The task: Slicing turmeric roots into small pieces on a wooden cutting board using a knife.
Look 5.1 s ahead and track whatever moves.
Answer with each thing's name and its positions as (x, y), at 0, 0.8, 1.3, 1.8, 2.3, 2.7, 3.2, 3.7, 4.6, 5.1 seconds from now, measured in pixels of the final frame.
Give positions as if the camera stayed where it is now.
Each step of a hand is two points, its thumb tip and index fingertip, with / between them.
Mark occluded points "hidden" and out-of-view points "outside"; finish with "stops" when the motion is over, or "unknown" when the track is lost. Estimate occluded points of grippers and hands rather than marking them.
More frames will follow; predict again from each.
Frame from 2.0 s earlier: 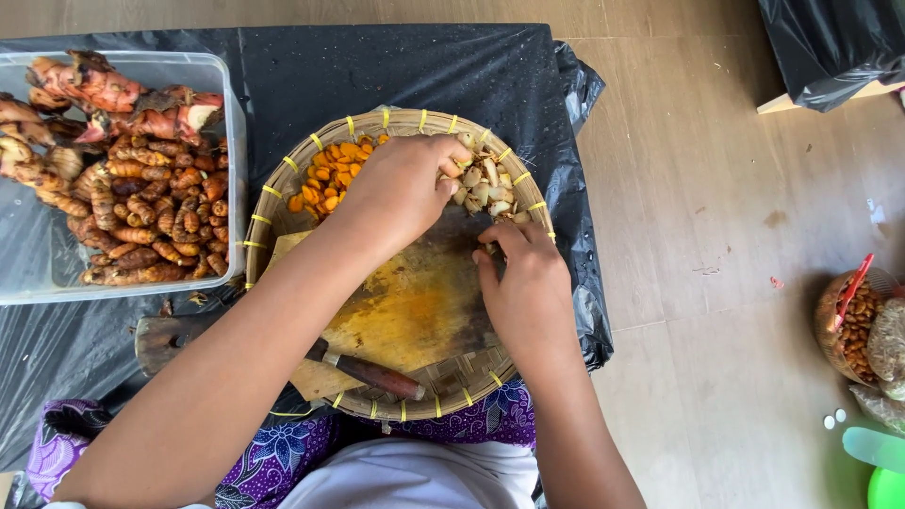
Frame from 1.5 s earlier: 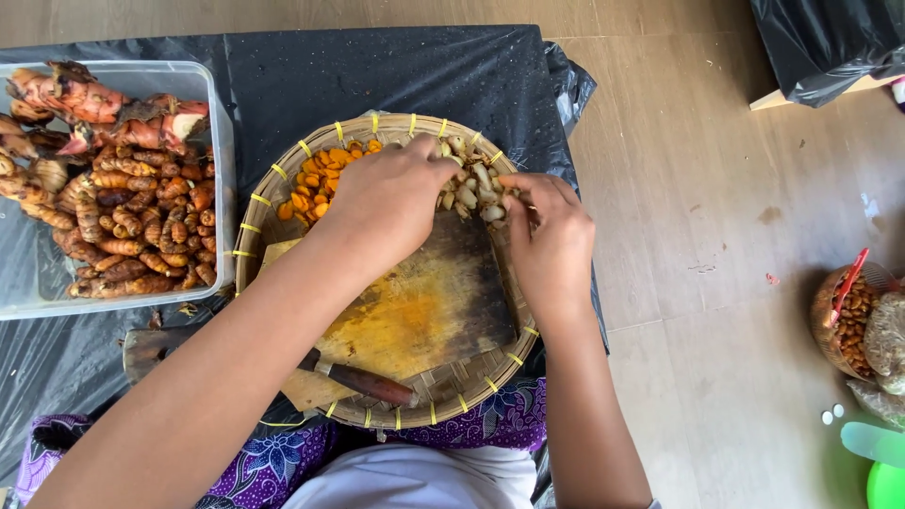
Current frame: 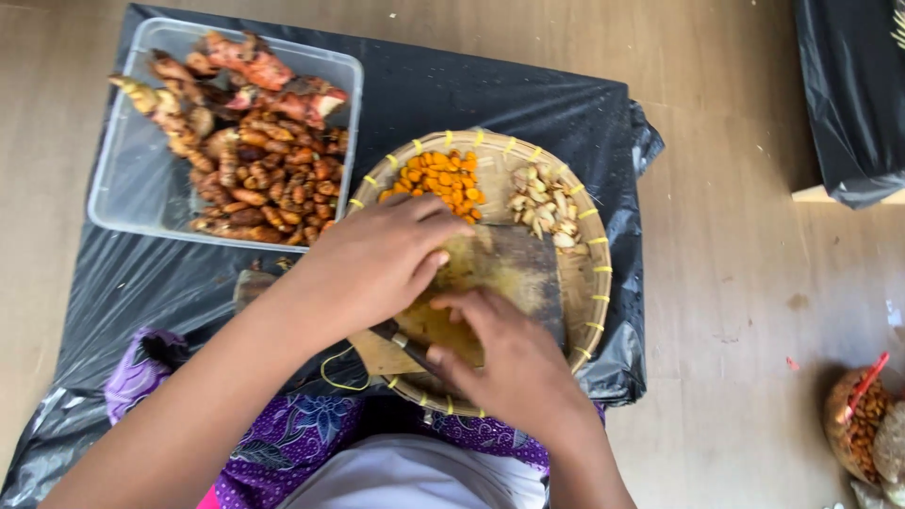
small knife with a dark wooden handle: (400, 341) (342, 275) (272, 239) (382, 307) (377, 314) stops
small knobby ginger piece: (153, 103) (153, 103) (182, 112) (187, 134) (145, 124) (150, 140) (205, 143) (225, 147) (228, 145) (224, 159)
large pale ginger chunk: (190, 126) (190, 126) (205, 117) (210, 120) (186, 128) (203, 132) (248, 177) (260, 186) (261, 188) (247, 194)
left hand: (432, 256)/(456, 238) (93, 146)/(39, 72) (127, 144)/(81, 93) (89, 123)/(74, 105) outside outside (83, 123)/(72, 83) (95, 100)/(165, 101) (102, 97)/(156, 111) (106, 96)/(151, 107)
right hand: (441, 352)/(442, 304) (370, 313)/(346, 268) (300, 271)/(277, 229) (398, 336)/(387, 297) (211, 205)/(220, 156) (167, 140)/(167, 125) (201, 218)/(171, 143) (201, 218)/(211, 161) (208, 217)/(213, 164) (179, 229)/(195, 186)

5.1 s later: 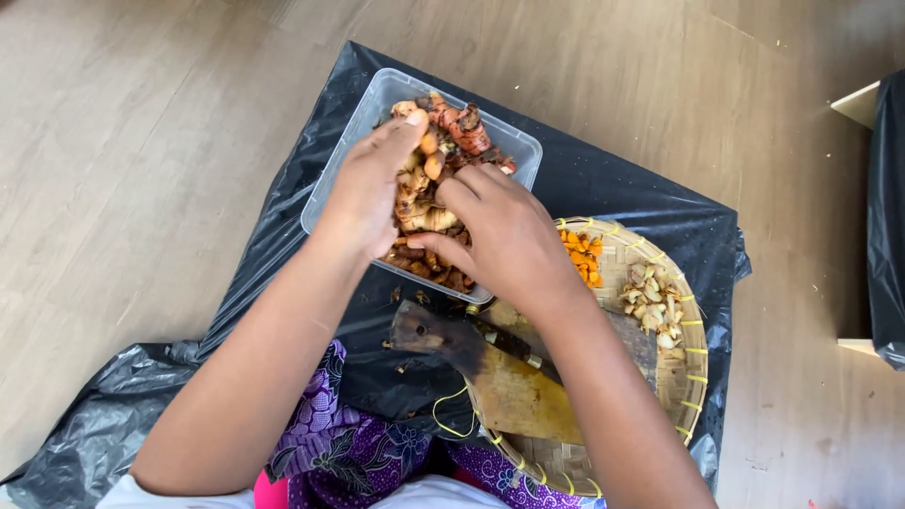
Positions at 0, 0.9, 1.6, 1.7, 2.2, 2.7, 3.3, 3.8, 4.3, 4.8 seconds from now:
small knife with a dark wooden handle: (526, 355) (526, 355) (526, 355) (526, 355) (526, 355) (534, 347) (607, 351) (602, 345) (581, 340) (508, 321)
small knobby ginger piece: (413, 177) (387, 179) (372, 135) (361, 137) (404, 181) (528, 313) (550, 341) (548, 335) (527, 333) (434, 289)
large pale ginger chunk: (426, 213) (443, 198) (447, 170) (424, 155) (409, 129) (410, 113) stops
left hand: (412, 119)/(435, 136) (341, 114)/(339, 105) (383, 151)/(363, 83) (377, 151)/(346, 91) (407, 203)/(408, 151) (525, 333)/(549, 281) (552, 359)/(572, 312) (547, 353)/(568, 299) (536, 352)/(540, 289) (442, 309)/(436, 239)
right hand: (418, 241)/(451, 211) (426, 229)/(466, 207) (456, 203)/(470, 175) (428, 183)/(449, 160) (443, 185)/(442, 144) (546, 386)/(545, 335) (622, 379)/(622, 344) (623, 368)/(614, 331) (580, 369)/(588, 324) (507, 359)/(510, 311)

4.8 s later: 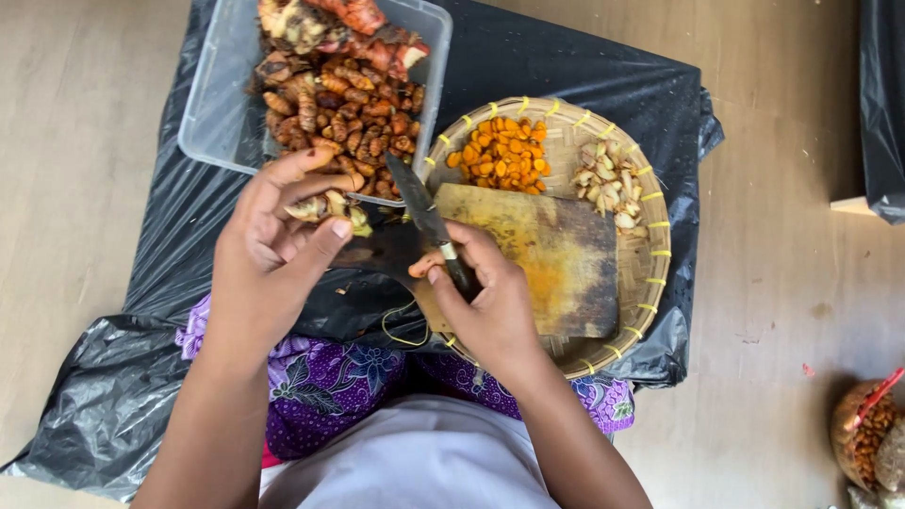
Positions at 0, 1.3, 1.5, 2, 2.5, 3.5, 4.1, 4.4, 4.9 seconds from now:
small knife with a dark wooden handle: (441, 240) (370, 273) (363, 274) (374, 243) (382, 267) (473, 263) (536, 290) (545, 288) (532, 286)
small knobby ginger piece: (331, 211) (331, 237) (333, 244) (358, 259) (287, 228) (414, 252) (495, 247) (504, 250) (497, 254)
left hand: (345, 232)/(321, 153) (337, 265)/(333, 205) (340, 270)/(333, 218) (376, 296)/(359, 249) (283, 248)/(277, 180) (407, 270)/(406, 200) (488, 284)/(501, 254) (484, 283)/(506, 253) (478, 284)/(502, 252)
right hand: (438, 278)/(433, 227) (387, 287)/(388, 214) (380, 295)/(375, 232) (396, 279)/(388, 251) (381, 302)/(374, 243) (480, 299)/(470, 241) (538, 319)/(533, 277) (547, 320)/(550, 265) (530, 315)/(538, 254)

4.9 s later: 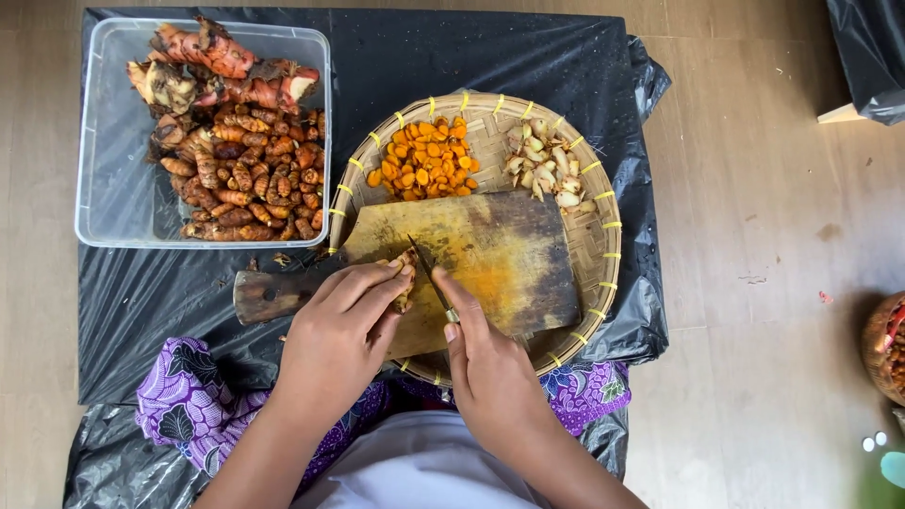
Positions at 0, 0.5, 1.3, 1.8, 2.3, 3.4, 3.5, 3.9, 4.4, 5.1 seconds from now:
small knife with a dark wooden handle: (445, 304) (429, 284) (431, 306) (412, 286) (429, 310) (431, 314) (430, 311) (403, 263) (441, 313) (399, 275)
small knobby ginger piece: (403, 279) (398, 280) (393, 285) (387, 282) (391, 284) (386, 287) stops
left hand: (392, 312)/(405, 276) (388, 316)/(401, 278) (383, 314)/(394, 278) (381, 317)/(391, 286) (379, 322)/(395, 287) (375, 317)/(390, 285) (374, 315)/(390, 283) (377, 311)/(388, 282) (372, 319)/(385, 292) (375, 316)/(384, 293)
right hand: (452, 333)/(448, 268) (443, 319)/(435, 263) (448, 350)/(433, 285) (423, 316)/(415, 263) (444, 351)/(432, 291) (447, 351)/(431, 294) (445, 353)/(431, 296) (421, 318)/(410, 263) (455, 346)/(438, 290) (411, 297)/(396, 253)

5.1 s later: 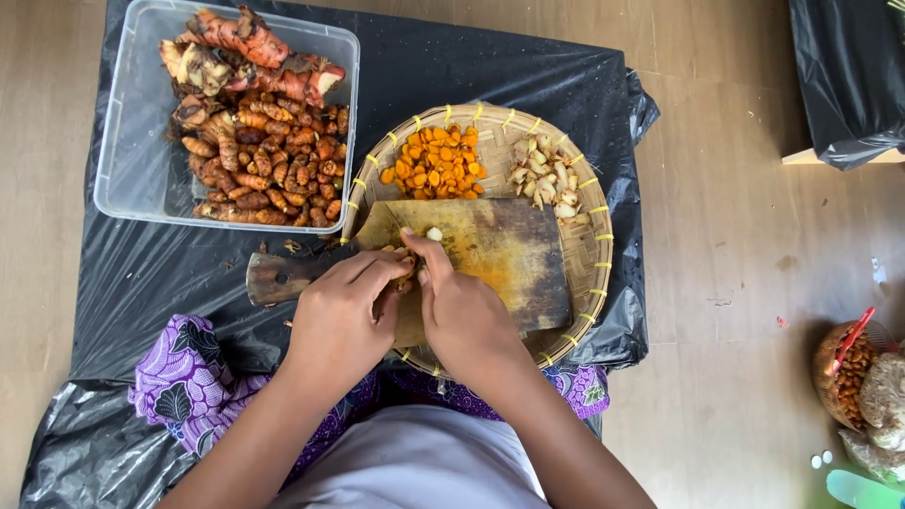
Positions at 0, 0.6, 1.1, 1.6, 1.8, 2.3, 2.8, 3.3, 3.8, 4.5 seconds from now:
small knife with a dark wooden handle: (416, 259) (454, 300) (436, 283) (446, 299) (451, 305) (448, 309) (458, 296) (472, 308) (477, 300) (534, 286)
small knobby ginger piece: (403, 269) (402, 268) (404, 261) (404, 265) (403, 265) (378, 260) (389, 256) (389, 267) (407, 272) (421, 273)
left hand: (391, 296)/(403, 273) (392, 293)/(403, 268) (389, 291)/(403, 267) (393, 291)/(402, 266) (391, 291)/(402, 263) (373, 279)/(375, 255) (379, 273)/(395, 241) (383, 292)/(392, 265) (398, 298)/(407, 272) (413, 287)/(425, 273)
right hand: (427, 280)/(414, 237) (468, 332)/(453, 284) (451, 319)/(441, 269) (459, 332)/(452, 285) (469, 344)/(454, 294) (463, 353)/(455, 293) (466, 327)/(465, 272) (490, 332)/(481, 300) (482, 322)/(482, 280) (529, 296)/(533, 271)

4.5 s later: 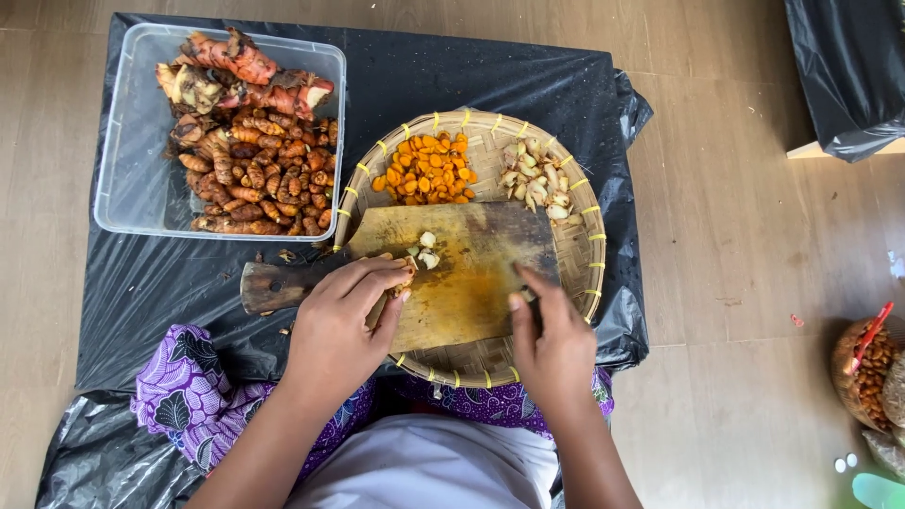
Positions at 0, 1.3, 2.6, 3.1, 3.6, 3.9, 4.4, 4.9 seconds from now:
small knife with a dark wooden handle: (520, 286) (414, 277) (422, 299) (408, 276) (418, 293) (442, 307) (428, 303) (394, 256)
small knobby ginger piece: (404, 276) (389, 271) (392, 274) (394, 286) (396, 283) (392, 275) (387, 272) (383, 270)
left hand: (398, 290)/(408, 275) (383, 300)/(399, 275) (392, 298)/(397, 273) (398, 287)/(395, 281) (393, 299)/(394, 279) (383, 300)/(393, 277) (383, 294)/(394, 273) (385, 287)/(387, 284)
right hand: (515, 296)/(518, 271) (428, 299)/(417, 253) (442, 350)/(433, 294) (421, 304)/(408, 259) (427, 321)/(423, 274) (460, 349)/(450, 302) (444, 345)/(435, 294) (416, 288)/(397, 252)

